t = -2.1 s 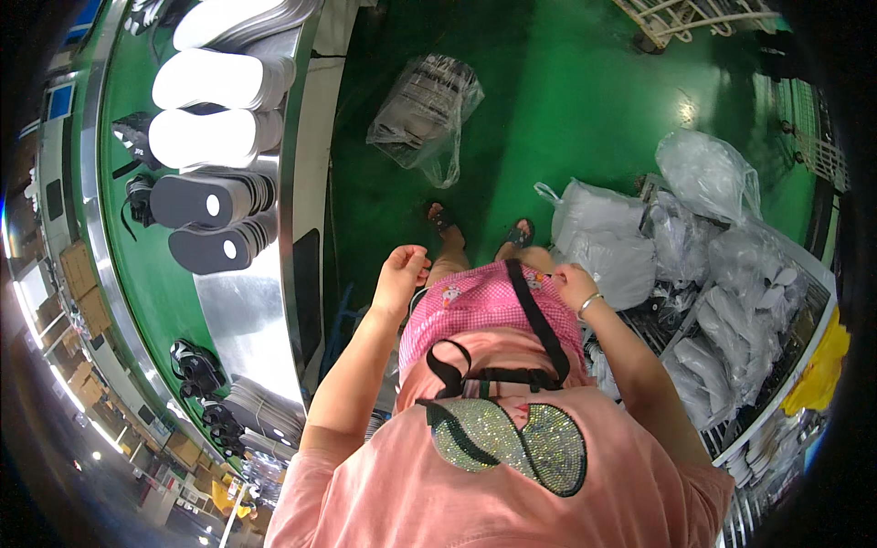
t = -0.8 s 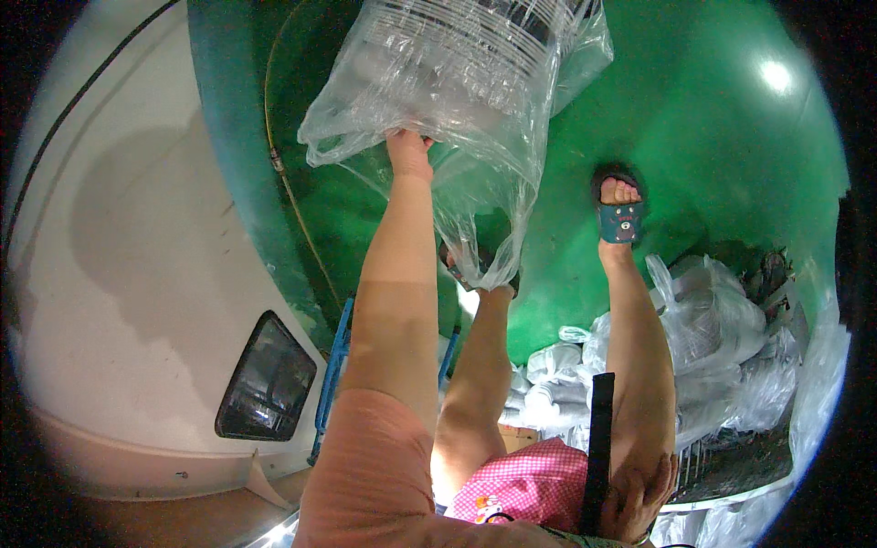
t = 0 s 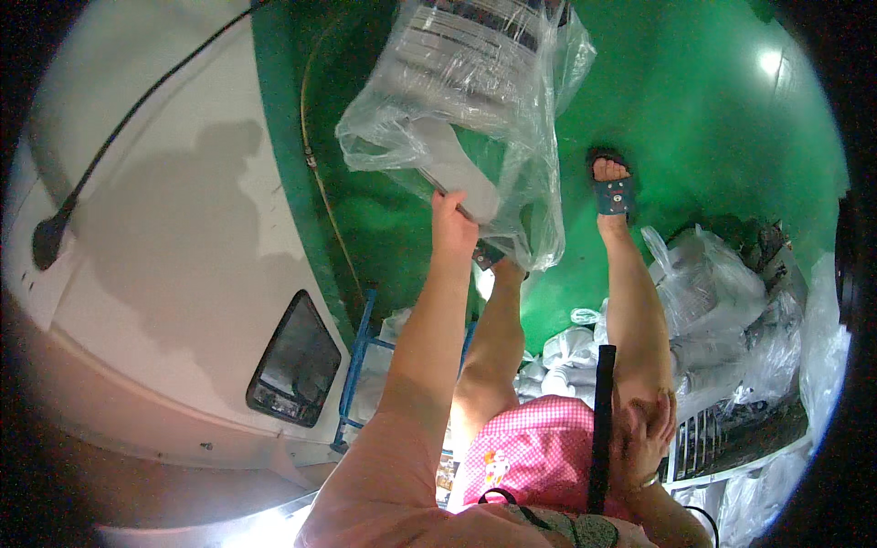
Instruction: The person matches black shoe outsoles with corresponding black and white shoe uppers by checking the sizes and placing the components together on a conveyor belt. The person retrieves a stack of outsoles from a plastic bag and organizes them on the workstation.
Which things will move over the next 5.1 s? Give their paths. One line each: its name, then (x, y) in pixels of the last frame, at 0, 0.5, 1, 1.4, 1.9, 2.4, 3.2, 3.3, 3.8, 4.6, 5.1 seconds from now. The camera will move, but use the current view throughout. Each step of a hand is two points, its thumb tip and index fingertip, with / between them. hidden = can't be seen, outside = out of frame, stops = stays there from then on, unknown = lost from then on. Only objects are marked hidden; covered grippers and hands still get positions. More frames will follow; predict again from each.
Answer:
stack of black and grey insoles: (452, 167) (512, 281) outside outside (401, 537) (458, 225) (440, 135) (439, 136) (437, 128) (520, 351) outside
left hand: (460, 191)/(449, 172) (508, 347)/(502, 299) outside/(548, 539) outside outside/(444, 536) (464, 250)/(459, 230) (460, 144)/(422, 144) (466, 139)/(426, 137) (452, 122)/(454, 113) (512, 370)/(492, 326) outside
right hand: (626, 432)/(639, 408) (635, 386)/(645, 366) outside/(597, 545) outside outside (505, 215)/(496, 182) (476, 137)/(448, 95) (474, 136)/(446, 97) (474, 133)/(448, 94) (538, 371)/(512, 332) outside

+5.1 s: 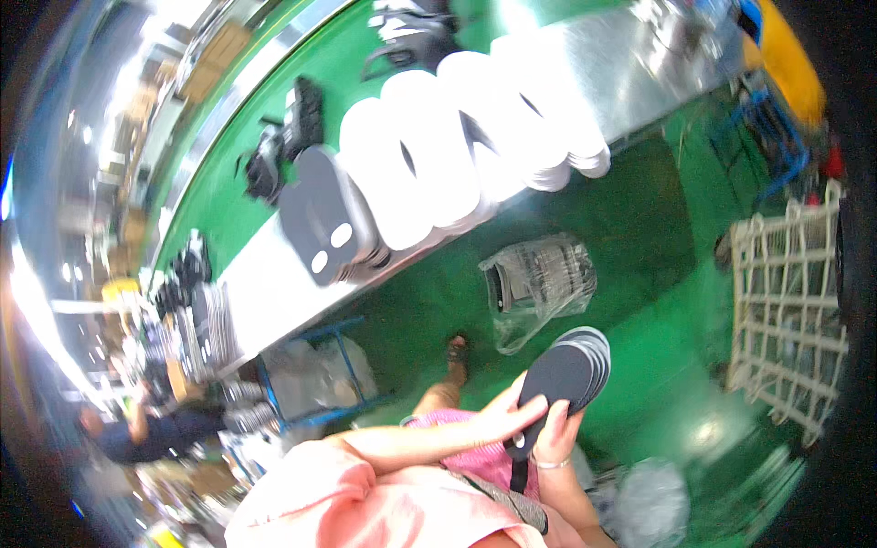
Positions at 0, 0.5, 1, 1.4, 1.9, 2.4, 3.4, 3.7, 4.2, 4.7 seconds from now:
stack of black and grey insoles: (562, 384) (344, 284) (324, 223) (290, 224) stops
black and grey sneaker: (265, 162) (265, 162) (265, 162) (265, 162) (265, 162) (208, 224) (235, 261) (238, 267) (234, 267) (246, 269)
black and grey sneaker: (302, 115) (302, 115) (302, 115) (302, 115) (294, 116) (243, 206) (251, 233) stops
black insole with size sticker: hidden hidden hidden hidden hidden hidden (233, 251) (255, 271) (251, 277) (258, 272)
left hand: (542, 400)/(543, 372) (325, 353)/(349, 333) (283, 408)/(284, 393) (245, 343)/(259, 321) (243, 243)/(246, 211) (254, 254)/(250, 237) (239, 233)/(245, 230) (242, 239)/(249, 241) (243, 240)/(250, 249) (240, 244)/(249, 251)
right hand: (550, 401)/(566, 374) (349, 349)/(360, 279) (329, 251)/(336, 222) (269, 201)/(265, 187) (299, 161)/(301, 151) (260, 249)/(267, 232) (242, 269)/(245, 261) (263, 275)/(266, 270) (260, 289)/(263, 282) (280, 284)/(290, 280)

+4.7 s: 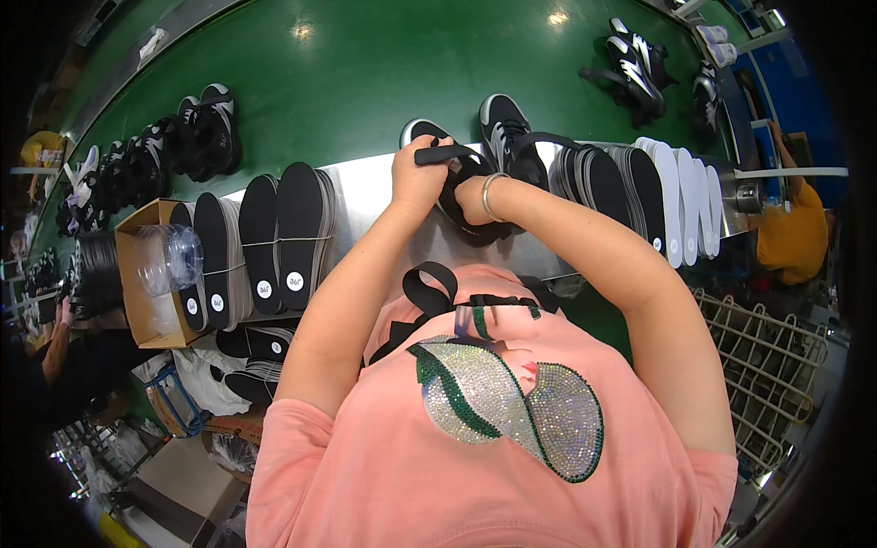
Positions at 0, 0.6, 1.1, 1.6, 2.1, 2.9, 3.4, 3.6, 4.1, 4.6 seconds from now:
black and grey sneaker: (451, 181) (450, 182) (452, 188) (432, 177) stops
black and grey sneaker: (513, 148) (513, 148) (513, 148) (513, 148) (513, 148) (514, 169) (509, 183) stops
black insole with size sticker: (470, 194) (468, 187) (433, 220) stops
black insole with size sticker: hidden hidden hidden hidden hidden (641, 187) (531, 213) (527, 210) (514, 200) hidden
left hand: (449, 141)/(444, 153) (448, 142)/(440, 155) (452, 153)/(453, 163) (461, 181)/(431, 137) (130, 243)/(111, 251) (510, 164)/(507, 143) (513, 157)/(499, 154) (509, 155)/(495, 153) stops
right hand: (475, 216)/(475, 213) (488, 227)/(483, 222) (453, 172)/(455, 187) (502, 191)/(498, 202) (538, 222)/(544, 205) (638, 215)/(657, 209) (529, 218)/(536, 219) (544, 242)/(557, 222) (522, 211)/(523, 210) (530, 214)/(526, 208)

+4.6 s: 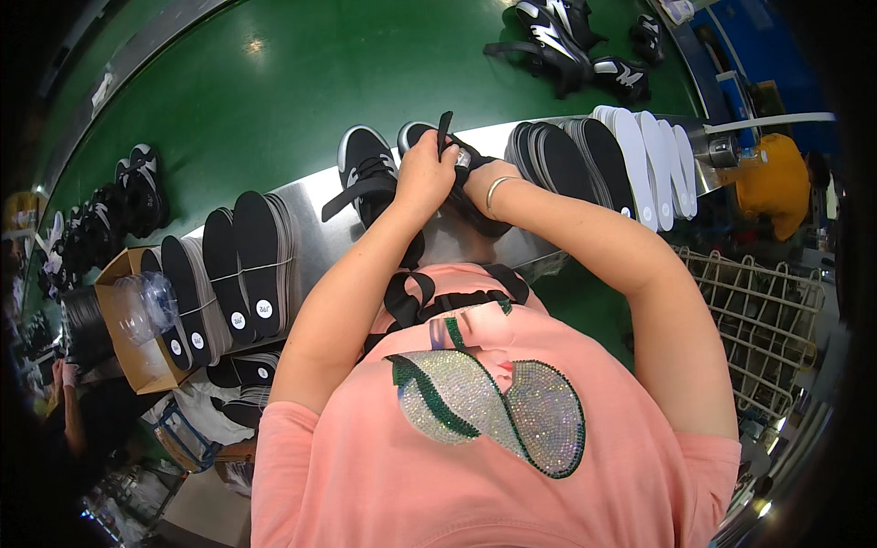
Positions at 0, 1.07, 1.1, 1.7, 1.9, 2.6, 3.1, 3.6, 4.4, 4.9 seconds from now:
black and grey sneaker: (373, 184) (373, 184) (373, 184) (373, 184) (373, 184) (243, 104) (220, 143) stops
black and grey sneaker: (456, 174) (452, 187) (457, 191) (450, 187) (426, 183) (288, 101) (262, 105) stops
black and grey sneaker: (556, 52) (556, 52) (556, 52) (556, 52) (556, 52) (524, 18) (517, 32) (481, 33) (361, 166) (370, 176)
black and grey sneaker: (567, 18) (567, 18) (567, 18) (567, 18) (567, 18) (567, 18) outside outside (394, 117) (441, 139)
black insole with size sticker: hidden (465, 209) (469, 213) (466, 209) (435, 208) (297, 116) (290, 102) (290, 102) hidden hidden
left hand: (453, 147)/(442, 144) (463, 150)/(442, 130) (469, 150)/(443, 123) (119, 300)/(104, 304) (260, 231)/(222, 208) (262, 119)/(230, 97) (327, 168)/(310, 151) (364, 182)/(352, 165) (439, 156)/(400, 120) (421, 166)/(407, 146)
right hand: (489, 204)/(485, 198) (513, 169)/(508, 186) (512, 176)/(507, 191) (487, 220)/(488, 195) (457, 221)/(459, 201) (527, 74)/(539, 45) (548, 48)/(555, 43) (509, 56)/(520, 58) (442, 137)/(461, 126) (531, 184)/(542, 165)

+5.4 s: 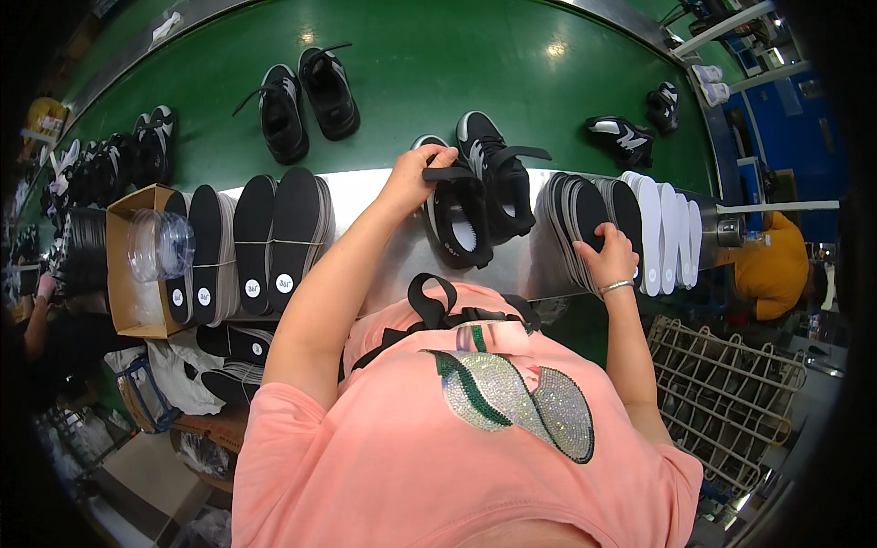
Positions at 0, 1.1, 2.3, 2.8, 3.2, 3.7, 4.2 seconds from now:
black and grey sneaker: (454, 205) (448, 209) (450, 214) (445, 215) (422, 195) stops
black and grey sneaker: (496, 175) (496, 175) (496, 175) (496, 175) (496, 175) (496, 175) (501, 199)
black insole with size sticker: (591, 216) (463, 220) (464, 229) (421, 228) stops
left hand: (453, 149)/(450, 162) (441, 152)/(435, 174) (435, 158)/(433, 175) (458, 161)/(449, 181) (443, 177)/(431, 156) (134, 232)/(113, 232) (510, 221)/(513, 158)
right hand: (581, 247)/(601, 235) (482, 245)/(483, 239) (476, 259)/(475, 251) (463, 203)/(463, 209) (487, 212)/(486, 214) (517, 221)/(529, 205) (553, 238)/(566, 216)

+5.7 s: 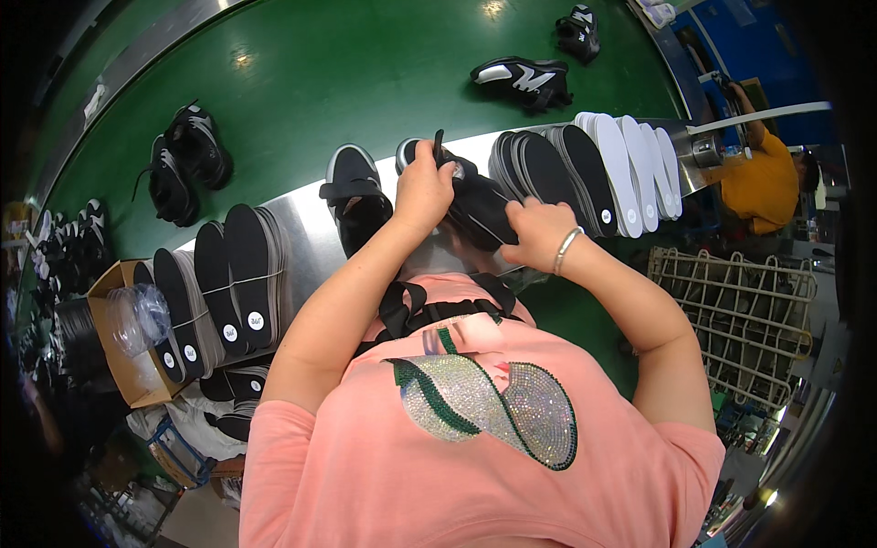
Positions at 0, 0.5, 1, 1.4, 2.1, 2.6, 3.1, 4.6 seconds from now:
black insole with size sticker: (486, 212) (470, 205) (472, 205) (474, 204) (481, 214) (477, 215) hidden (480, 219)
left hand: (452, 166)/(435, 149) (451, 168)/(435, 156) (453, 168)/(436, 154) (454, 169)/(437, 153) (445, 183)/(426, 165) (447, 187)/(427, 168) (454, 183)/(436, 165) (450, 181)/(434, 166)
right hand: (510, 243)/(517, 222) (478, 215)/(478, 212) (483, 222)/(479, 216) (499, 238)/(499, 232) (498, 252)/(498, 238) (495, 235)/(491, 225) (491, 240)/(482, 229) (504, 253)/(497, 242)

